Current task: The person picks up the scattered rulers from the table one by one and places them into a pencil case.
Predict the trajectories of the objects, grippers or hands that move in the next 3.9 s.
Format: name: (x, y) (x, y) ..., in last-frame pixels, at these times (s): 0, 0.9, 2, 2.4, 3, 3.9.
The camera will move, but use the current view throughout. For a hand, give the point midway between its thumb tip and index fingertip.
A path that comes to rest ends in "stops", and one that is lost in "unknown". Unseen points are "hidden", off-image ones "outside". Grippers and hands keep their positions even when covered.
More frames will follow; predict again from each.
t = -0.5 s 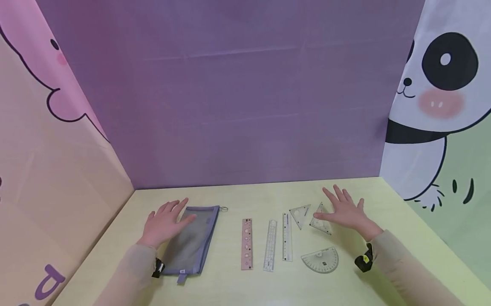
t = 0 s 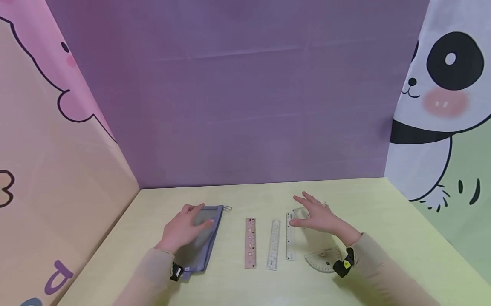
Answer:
left hand: (203, 210) (211, 224) (205, 226) stops
right hand: (285, 207) (249, 225) (246, 227) (245, 229) (245, 224) (245, 219)

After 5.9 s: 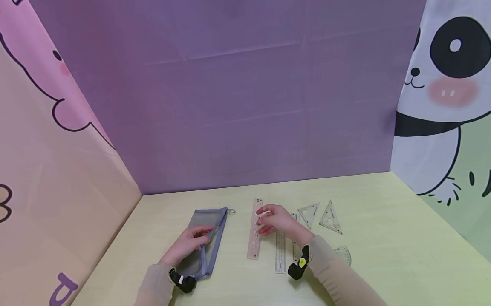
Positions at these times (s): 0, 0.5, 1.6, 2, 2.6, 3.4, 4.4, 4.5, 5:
pink ruler: (255, 229) (256, 229) (251, 233) (249, 233) (237, 236) (224, 237) (208, 241) stops
right hand: (250, 216) (250, 215) (246, 219) (243, 219) (232, 221) (218, 224) (208, 226) stops

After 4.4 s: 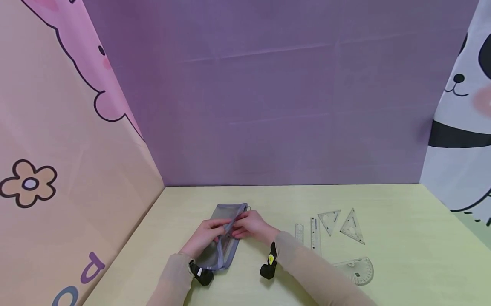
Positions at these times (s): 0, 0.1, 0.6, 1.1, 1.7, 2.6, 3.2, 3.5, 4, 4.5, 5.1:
right hand: (227, 222) (226, 222) (226, 223) (250, 212) (289, 213) (288, 236) (287, 237) (286, 231) (284, 224) (290, 214) (299, 206)

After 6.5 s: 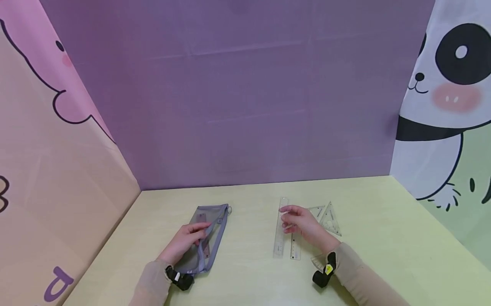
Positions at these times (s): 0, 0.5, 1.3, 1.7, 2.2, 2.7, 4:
frosted clear ruler: (281, 228) (281, 231) (280, 231) (280, 231) (280, 231) (279, 232) (259, 230)
right hand: (273, 213) (272, 215) (271, 215) (272, 214) (273, 213) (270, 216) (250, 212)

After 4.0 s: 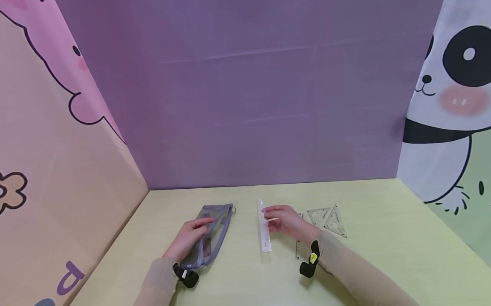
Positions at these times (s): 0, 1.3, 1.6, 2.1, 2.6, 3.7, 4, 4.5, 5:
frosted clear ruler: (264, 230) (230, 232) (229, 231) (220, 233) (215, 235) hidden hidden hidden hidden
right hand: (256, 212) (226, 215) (225, 217) (217, 220) (211, 221) (213, 223) (231, 216) (275, 207) (292, 214)

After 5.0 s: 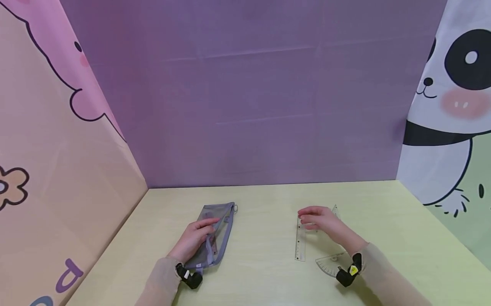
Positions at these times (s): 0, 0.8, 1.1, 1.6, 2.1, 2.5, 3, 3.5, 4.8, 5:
clear ruler with dark markings: (301, 237) (301, 237) (301, 237) (301, 237) (301, 237) (301, 237) (301, 237) (299, 234) (298, 227) (299, 226)
clear protractor: (335, 265) (335, 265) (331, 256) (324, 236) stops
right hand: (292, 214) (315, 252) (311, 241) (305, 224) (293, 218) (290, 227) (289, 227) (286, 217) (293, 207) (292, 208)

